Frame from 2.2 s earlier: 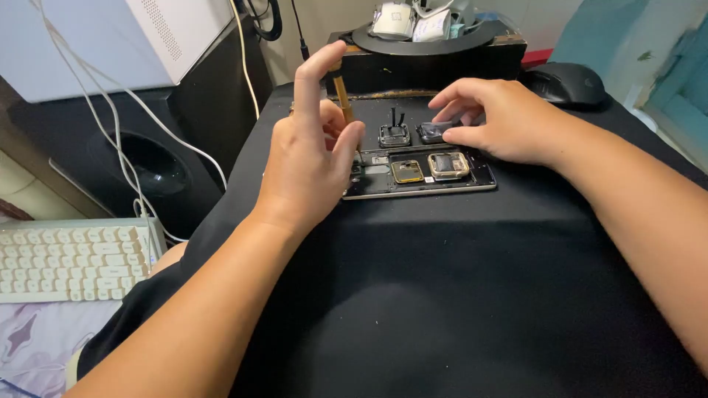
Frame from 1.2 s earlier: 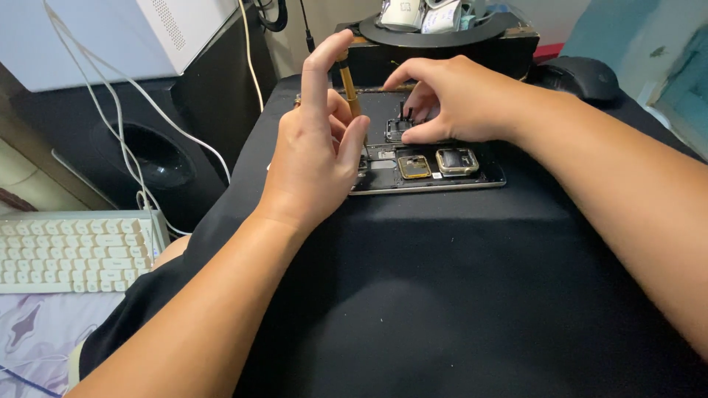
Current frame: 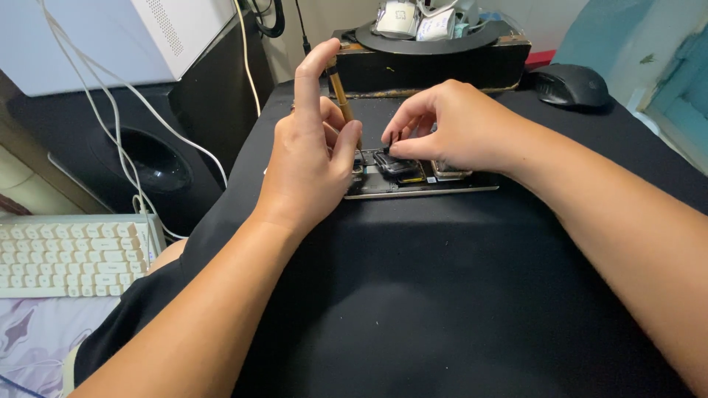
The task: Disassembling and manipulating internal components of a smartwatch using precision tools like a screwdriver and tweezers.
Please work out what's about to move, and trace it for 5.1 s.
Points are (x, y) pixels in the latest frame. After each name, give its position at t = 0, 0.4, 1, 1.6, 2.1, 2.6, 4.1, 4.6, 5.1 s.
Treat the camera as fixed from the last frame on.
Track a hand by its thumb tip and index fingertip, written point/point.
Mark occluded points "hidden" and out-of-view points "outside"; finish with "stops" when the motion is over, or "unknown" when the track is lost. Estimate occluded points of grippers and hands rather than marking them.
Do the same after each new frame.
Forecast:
gold precision screwdriver: (344, 104) (349, 103) (347, 106) (307, 92) (294, 79) (310, 107) (341, 102) stops
left hand: (356, 128)/(333, 46) (358, 123)/(343, 45) (363, 126)/(337, 46) (326, 98)/(279, 41) (309, 74)/(294, 66) (319, 109)/(286, 52) (344, 123)/(343, 41) (348, 130)/(339, 41) (346, 132)/(341, 41)
right hand: (390, 153)/(385, 152) (445, 173)/(446, 119) (438, 194)/(438, 148) (440, 194)/(439, 149) stops

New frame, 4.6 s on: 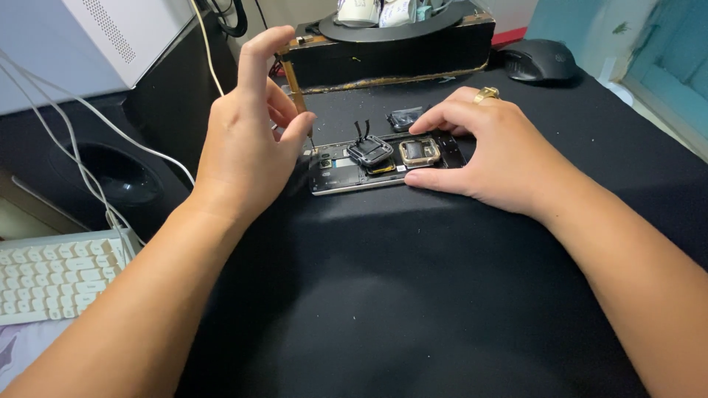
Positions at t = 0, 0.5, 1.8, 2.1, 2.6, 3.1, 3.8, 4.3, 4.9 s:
gold precision screwdriver: (298, 96) (297, 95) (262, 76) (264, 74) (256, 77) (257, 74) (273, 99) stops
left hand: (311, 123)/(287, 31) (309, 125)/(289, 30) (281, 94)/(225, 7) (284, 90)/(219, 8) (272, 92)/(258, 72) (271, 82)/(257, 68) (285, 116)/(243, 41) (289, 114)/(251, 40) (285, 112)/(248, 38)

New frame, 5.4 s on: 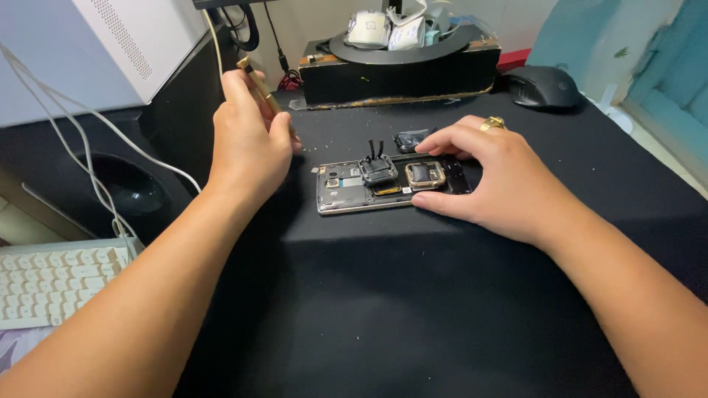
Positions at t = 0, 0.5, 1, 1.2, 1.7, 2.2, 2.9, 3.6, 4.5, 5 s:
gold precision screwdriver: (268, 102) (253, 95) (273, 150) (275, 155) (283, 151) (309, 151) (311, 142) (294, 152) (266, 102) (262, 113)
left hand: (282, 114)/(266, 86) (263, 108)/(247, 86) (290, 165)/(243, 95) (289, 172)/(244, 103) (299, 170)/(259, 99) (316, 178)/(305, 92) (321, 169)/(308, 90) (312, 177)/(267, 85) (278, 110)/(268, 95) (274, 125)/(263, 108)

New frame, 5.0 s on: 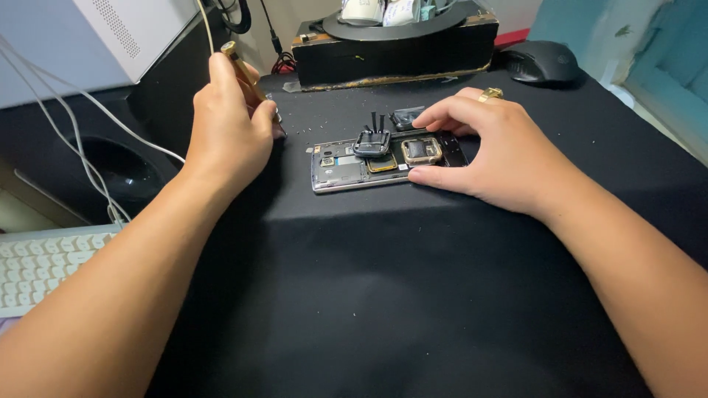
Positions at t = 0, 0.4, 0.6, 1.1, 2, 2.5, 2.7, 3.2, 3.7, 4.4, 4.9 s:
gold precision screwdriver: (253, 91) (261, 86) (251, 72) (261, 77) (261, 84) (262, 82) (267, 81) (263, 84) (263, 87) (329, 115) (334, 117)
left hand: (265, 104)/(253, 85) (273, 98)/(263, 82) (263, 84)/(253, 66) (272, 88)/(265, 72) (272, 96)/(265, 77) (273, 94)/(266, 73) (278, 92)/(270, 72) (271, 95)/(266, 77) (275, 99)/(267, 79) (344, 134)/(305, 52) (349, 140)/(320, 52)

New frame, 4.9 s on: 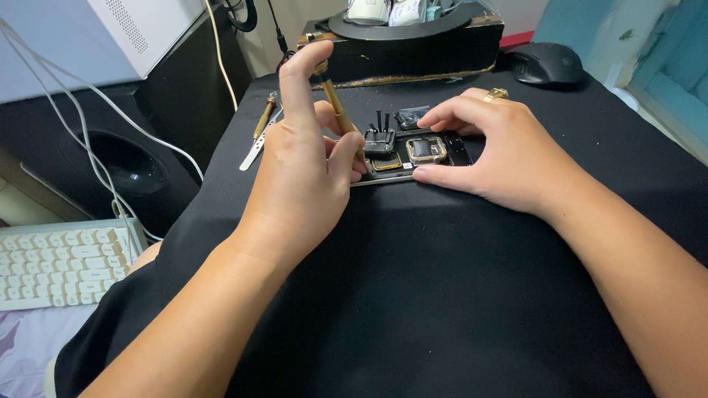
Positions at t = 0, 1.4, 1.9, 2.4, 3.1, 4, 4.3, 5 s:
gold precision screwdriver: (341, 115) (348, 115) (340, 116) (327, 121) (358, 115) (364, 118) (368, 112) (363, 117)
left hand: (356, 138)/(328, 50) (367, 140)/(340, 51) (358, 137)/(321, 51) (348, 135)/(303, 62) (362, 141)/(359, 46) (379, 143)/(372, 53) (364, 128)/(371, 41) (374, 139)/(367, 47)

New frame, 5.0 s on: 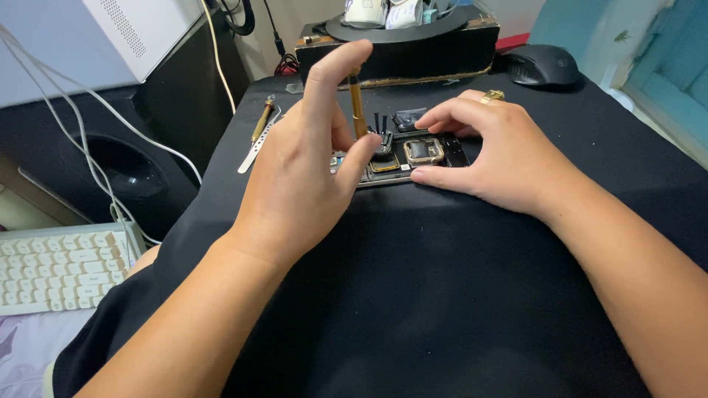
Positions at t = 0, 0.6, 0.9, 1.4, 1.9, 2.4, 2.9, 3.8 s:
gold precision screwdriver: (360, 119) (343, 110) (256, 85) (256, 83) (258, 91) (259, 88) (259, 87) (312, 82)
left hand: (370, 140)/(362, 50) (356, 132)/(315, 21) (281, 102)/(266, 87) (276, 91)/(260, 83) (276, 101)/(261, 91) (278, 96)/(263, 87) (277, 94)/(265, 83) (328, 86)/(316, 80)

